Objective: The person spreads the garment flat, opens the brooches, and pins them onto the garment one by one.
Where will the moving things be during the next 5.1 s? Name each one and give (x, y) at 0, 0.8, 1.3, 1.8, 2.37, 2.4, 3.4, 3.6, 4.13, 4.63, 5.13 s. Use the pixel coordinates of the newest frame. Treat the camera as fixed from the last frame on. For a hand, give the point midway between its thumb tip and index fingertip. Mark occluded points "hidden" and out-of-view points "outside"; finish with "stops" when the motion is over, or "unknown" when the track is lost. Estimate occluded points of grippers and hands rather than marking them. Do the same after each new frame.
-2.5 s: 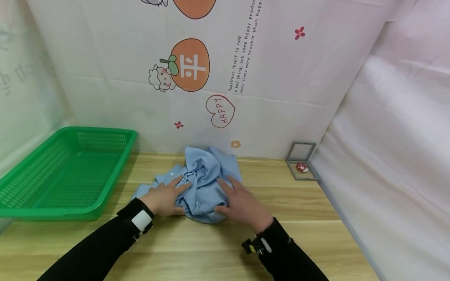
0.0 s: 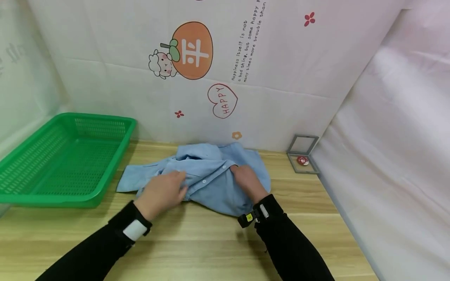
light blue button-up shirt: (207, 176) (210, 183) (208, 193) (213, 192) (222, 189) (222, 189) (226, 172) (227, 190) (222, 189) (210, 177) (214, 181)
left hand: (187, 186) (185, 186) (177, 188) (158, 185) (153, 159) (153, 157) (144, 136) (155, 150) (187, 207) (186, 178) (186, 172)
right hand: (236, 171) (224, 190) (231, 191) (260, 194) (276, 176) (278, 175) (314, 146) (301, 155) (251, 217) (263, 173) (239, 205)

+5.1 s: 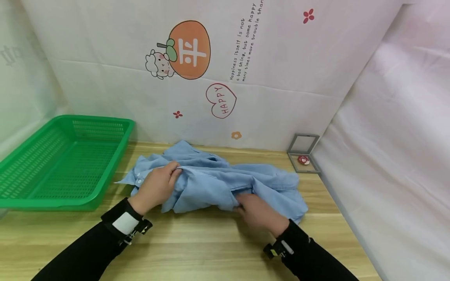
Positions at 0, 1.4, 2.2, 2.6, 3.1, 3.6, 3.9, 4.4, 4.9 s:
light blue button-up shirt: (212, 183) (217, 208) (212, 178) (213, 184) (212, 177) (207, 177) (204, 177) stops
left hand: (183, 174) (178, 194) (174, 184) (174, 200) (147, 185) (136, 196) (146, 209) (163, 221) (174, 222)
right hand: (239, 206) (273, 207) (276, 180) (288, 197) (293, 187) (290, 202) (296, 212) (298, 217) (272, 220)

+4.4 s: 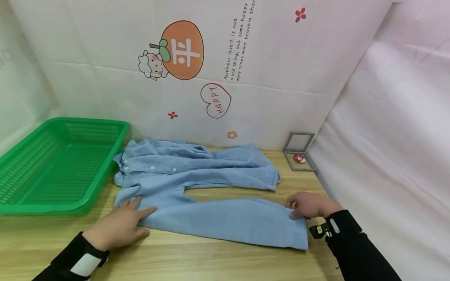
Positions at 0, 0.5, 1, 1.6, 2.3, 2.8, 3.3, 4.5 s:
light blue button-up shirt: (198, 178) (198, 179) (198, 189) (198, 191) (198, 190) (199, 190) (199, 191) (201, 197)
left hand: (159, 223) (170, 223) (174, 210) (156, 204) (145, 200) (148, 195) (160, 203) (132, 214)
right hand: (295, 215) (268, 219) (266, 233) (274, 208) (266, 174) (265, 181) (269, 178) (285, 228)

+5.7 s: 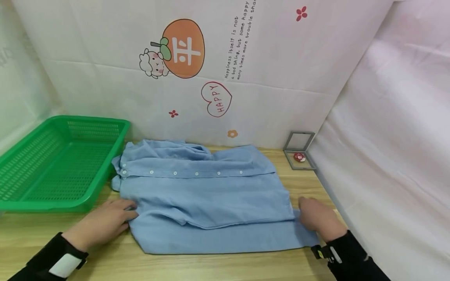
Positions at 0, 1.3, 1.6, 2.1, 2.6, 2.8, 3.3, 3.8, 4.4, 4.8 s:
light blue button-up shirt: (207, 197) (210, 200) (217, 202) (223, 204) (225, 205) (224, 205) (224, 205) (224, 205) (222, 205) (219, 206)
left hand: (139, 221) (150, 213) (158, 216) (136, 194) (153, 179) (148, 176) (152, 166) (148, 170) (130, 166) (117, 184)
right hand: (304, 213) (293, 228) (300, 228) (311, 231) stops

